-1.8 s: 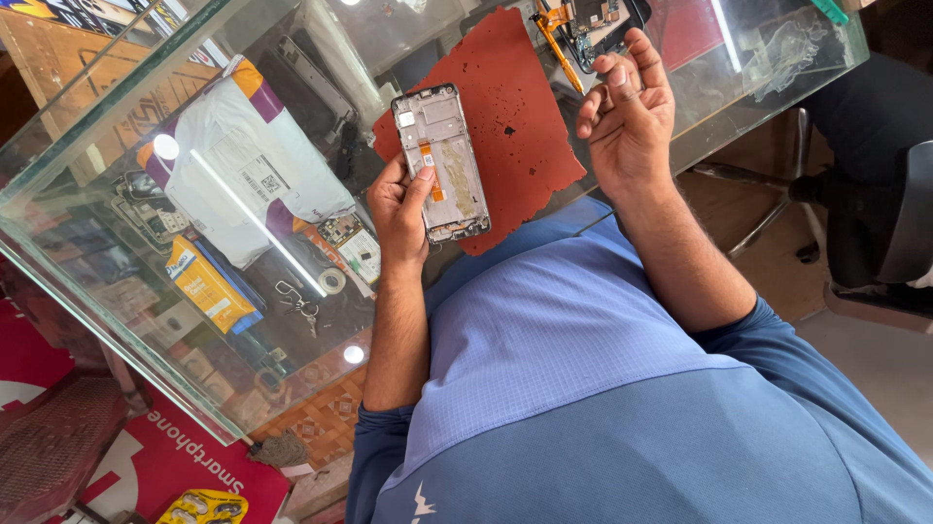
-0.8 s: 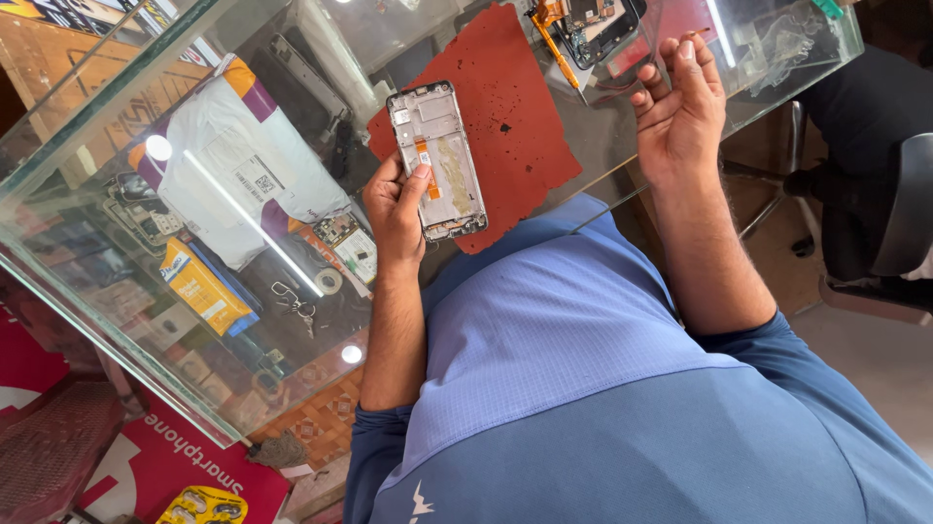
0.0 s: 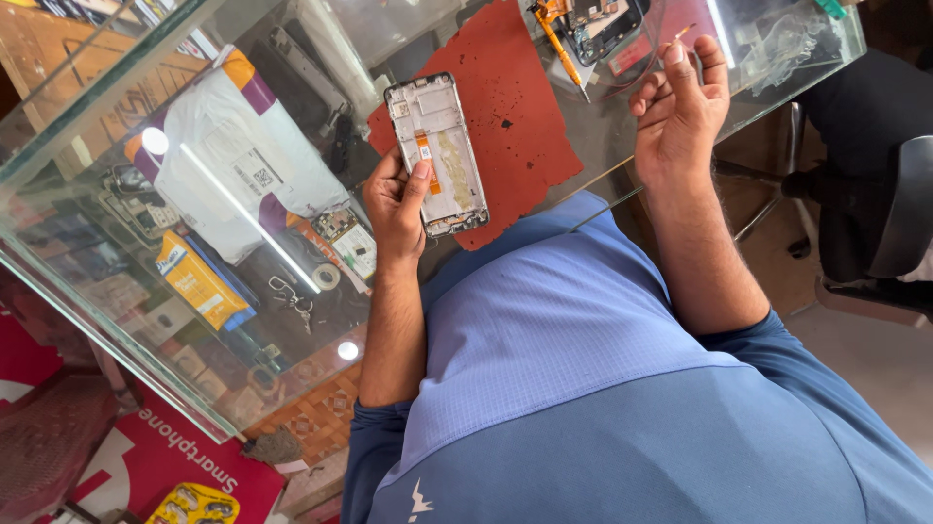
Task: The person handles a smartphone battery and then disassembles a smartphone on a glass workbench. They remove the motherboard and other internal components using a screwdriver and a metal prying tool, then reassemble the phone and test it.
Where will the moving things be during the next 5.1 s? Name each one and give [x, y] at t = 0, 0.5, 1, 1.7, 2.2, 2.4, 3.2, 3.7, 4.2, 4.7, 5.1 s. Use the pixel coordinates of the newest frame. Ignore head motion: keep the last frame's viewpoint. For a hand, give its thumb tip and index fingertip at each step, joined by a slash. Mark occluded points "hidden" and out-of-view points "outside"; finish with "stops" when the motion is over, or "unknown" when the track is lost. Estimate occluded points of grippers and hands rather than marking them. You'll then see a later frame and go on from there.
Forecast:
smartphone display frame with orange flex cable: [436, 154] [433, 141] [430, 135] [429, 134] [429, 132] [430, 131] [430, 131] [424, 122] [411, 118] [423, 119] [414, 120]
small thin flex cable: [682, 32] [675, 32] [670, 32] [660, 34] [648, 45] [642, 48] hidden hidden hidden hidden hidden
left hand: [422, 166]/[423, 143] [416, 170]/[408, 131] [421, 175]/[402, 127] [423, 173]/[405, 126] [426, 175]/[407, 128] [427, 174]/[407, 127] [423, 173]/[406, 127] [424, 177]/[393, 127] [431, 185]/[388, 130] [441, 188]/[397, 135] [436, 187]/[389, 138]
right hand: [680, 52]/[701, 42] [676, 50]/[695, 41] [670, 52]/[690, 43] [659, 53]/[677, 45] [650, 55]/[666, 49] [646, 57]/[664, 48] [647, 42]/[649, 39] [565, 131]/[566, 130] [498, 208]/[483, 204] stops

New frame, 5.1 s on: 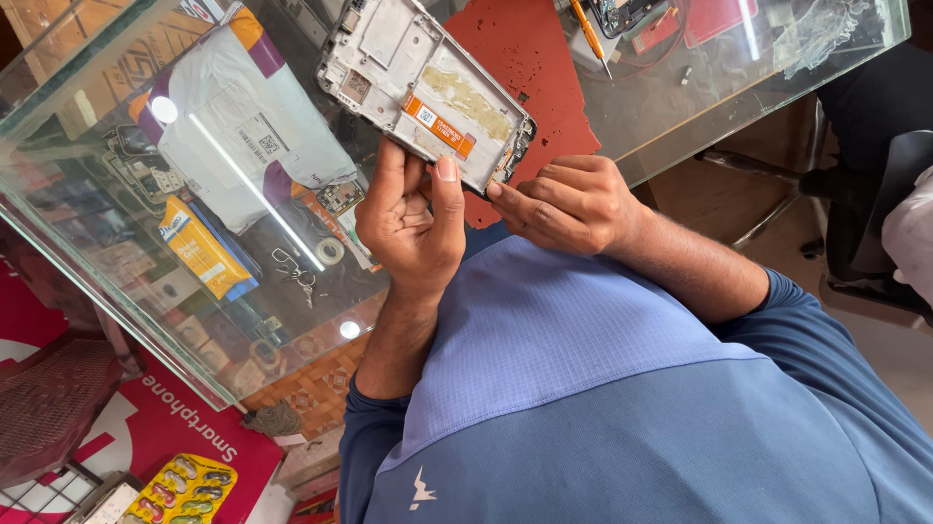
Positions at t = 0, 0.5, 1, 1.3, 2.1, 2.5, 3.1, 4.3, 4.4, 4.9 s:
smartphone display frame with orange flex cable: [426, 92] [414, 92] [416, 97] [418, 100] [476, 140] [496, 161] stops
left hand: [445, 165]/[398, 110] [446, 170]/[397, 115] [444, 174]/[406, 121] [439, 174]/[394, 118] [459, 187]/[444, 134] [473, 200]/[471, 151] [484, 203]/[484, 154] [486, 199]/[475, 154] stops
right hand: [503, 193]/[493, 184] [508, 190]/[500, 181] [504, 198]/[509, 166] [501, 202]/[514, 150] [529, 129]/[542, 95] [528, 104]/[529, 79] [530, 108]/[523, 89] [520, 97]/[515, 76] stops

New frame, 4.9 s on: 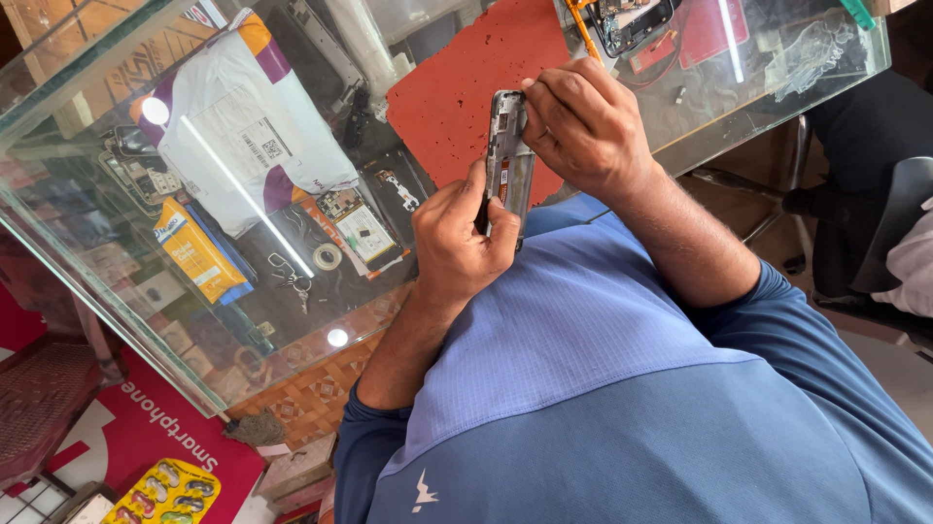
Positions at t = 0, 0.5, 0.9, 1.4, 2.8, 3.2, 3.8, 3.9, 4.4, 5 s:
smartphone display frame with orange flex cable: [507, 162] [500, 155] [481, 140] [473, 137] [471, 208] [479, 214] [487, 230] [486, 232] [487, 232] [492, 237]
metal prying tool: hidden hidden hidden hidden hidden [600, 106] [657, 172] [651, 176] [645, 181] [652, 145]
left hand: [493, 201]/[486, 156] [470, 178]/[464, 129] [454, 171]/[441, 122] [454, 155]/[461, 109] [456, 161]/[459, 175] [467, 168]/[459, 141] [481, 177]/[474, 151] [482, 178]/[475, 152] [481, 178]/[477, 152] [489, 181]/[484, 157]
right hand: [530, 101]/[529, 83] [579, 72]/[571, 35] [570, 101]/[545, 86] [520, 167]/[507, 131] unknown

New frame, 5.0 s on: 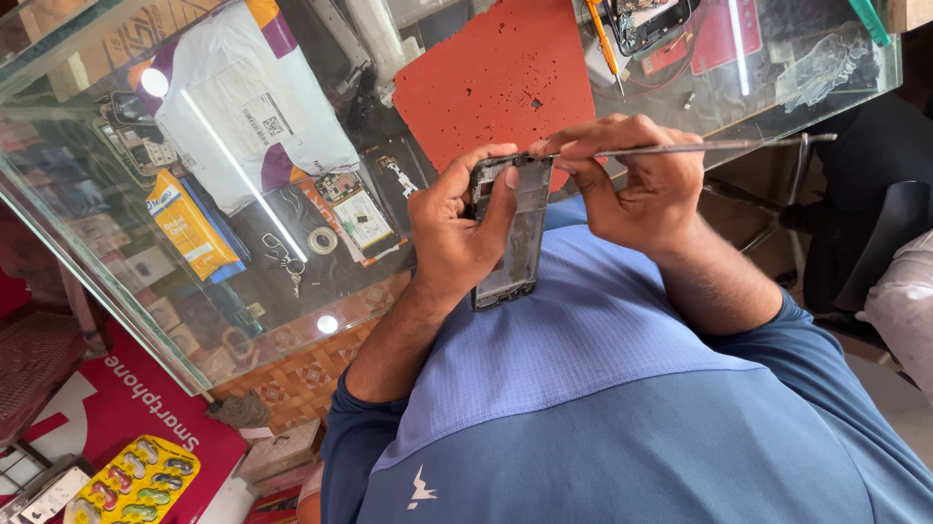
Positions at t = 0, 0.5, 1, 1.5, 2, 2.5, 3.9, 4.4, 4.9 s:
smartphone display frame with orange flex cable: [510, 230] [515, 230] [524, 233] [525, 236] [523, 238] [530, 233] [526, 229] [528, 228] [534, 198]
metal prying tool: [688, 147] [666, 103] [692, 88] [727, 186] [706, 150] [711, 102] [739, 164] [741, 153] [744, 155]
left hand: [512, 173]/[509, 147] [519, 179]/[518, 152] [531, 187]/[528, 158] [530, 196]/[525, 164] [529, 194]/[525, 166] [536, 201]/[534, 172] [529, 189]/[520, 169] [534, 189]/[528, 177] [536, 164]/[527, 157]
right hand: [564, 150]/[574, 146] [576, 143]/[588, 130] [591, 144]/[607, 134] [588, 173]/[601, 171] [587, 165]/[602, 155] [593, 162]/[605, 155] [588, 165]/[604, 160] [585, 170]/[604, 163] [661, 163]/[652, 149]

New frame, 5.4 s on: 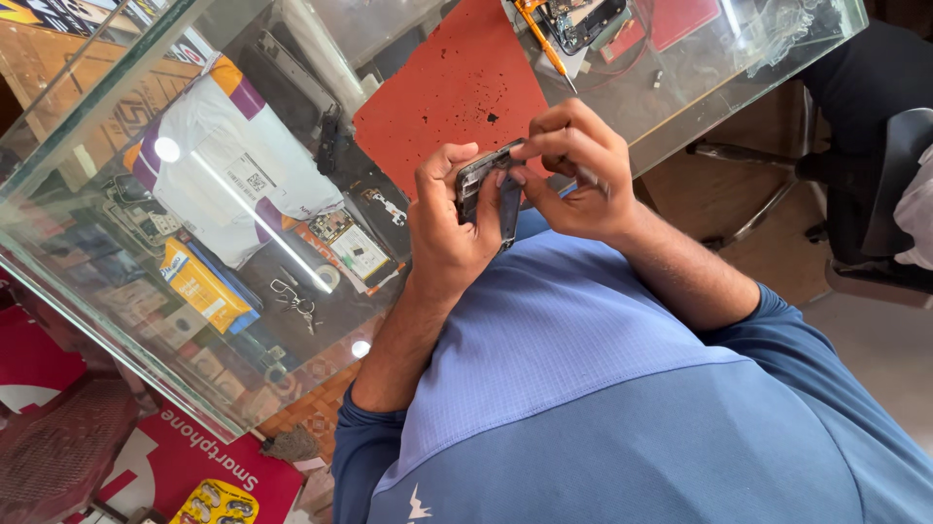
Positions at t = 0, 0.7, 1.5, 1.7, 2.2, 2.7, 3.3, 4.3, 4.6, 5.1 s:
smartphone display frame with orange flex cable: [493, 194] [491, 203] [488, 202] [487, 211] [474, 227] [440, 192] [391, 162] [391, 162] [391, 162] [363, 149]
metal prying tool: [586, 178] [549, 247] [542, 232] [583, 171] [532, 122] hidden hidden hidden [499, 53] [499, 53]
left hand: [497, 175]/[469, 144] [485, 174]/[473, 145] [494, 176]/[480, 146] [495, 185]/[487, 153] [494, 185]/[483, 154] [409, 128]/[410, 127] [397, 137]/[373, 114] [420, 161]/[395, 138] [405, 178]/[388, 157] [401, 196]/[382, 156]
right hand: [516, 170]/[521, 148] [518, 166]/[528, 158] [515, 169]/[523, 154] [517, 174]/[525, 147] [506, 172]/[512, 148] [630, 19]/[619, 5] [620, 41]/outside [515, 102]/[493, 70] [508, 109]/[491, 92] [433, 175]/[455, 110]

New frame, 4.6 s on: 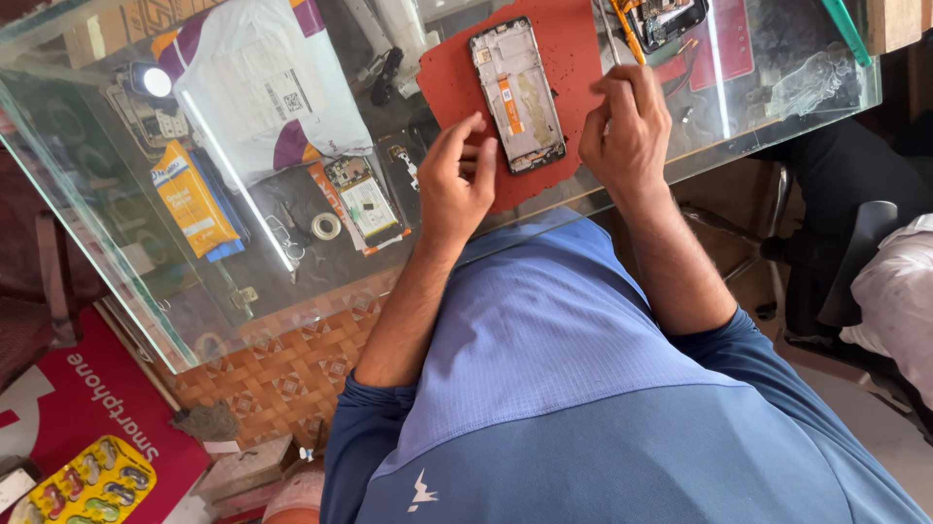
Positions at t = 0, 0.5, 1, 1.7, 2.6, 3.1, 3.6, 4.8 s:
smartphone display frame with orange flex cable: [518, 96] [510, 87] [544, 55] [557, 54] [638, 52] [587, 77] [623, 80] [602, 100]
left hand: [489, 142]/[479, 116] [478, 160]/[475, 113] [475, 154]/[461, 96] [476, 146]/[467, 98] [476, 141]/[469, 97] [478, 138]/[470, 97] [471, 135]/[463, 95] [471, 139]/[464, 102]
right hand: [609, 102]/[601, 81] [516, 148]/[561, 88] [554, 125]/[575, 95] [559, 121]/[567, 82] [615, 125]/[624, 102] [614, 140]/[592, 131] [616, 140]/[583, 132] [617, 152]/[586, 171]

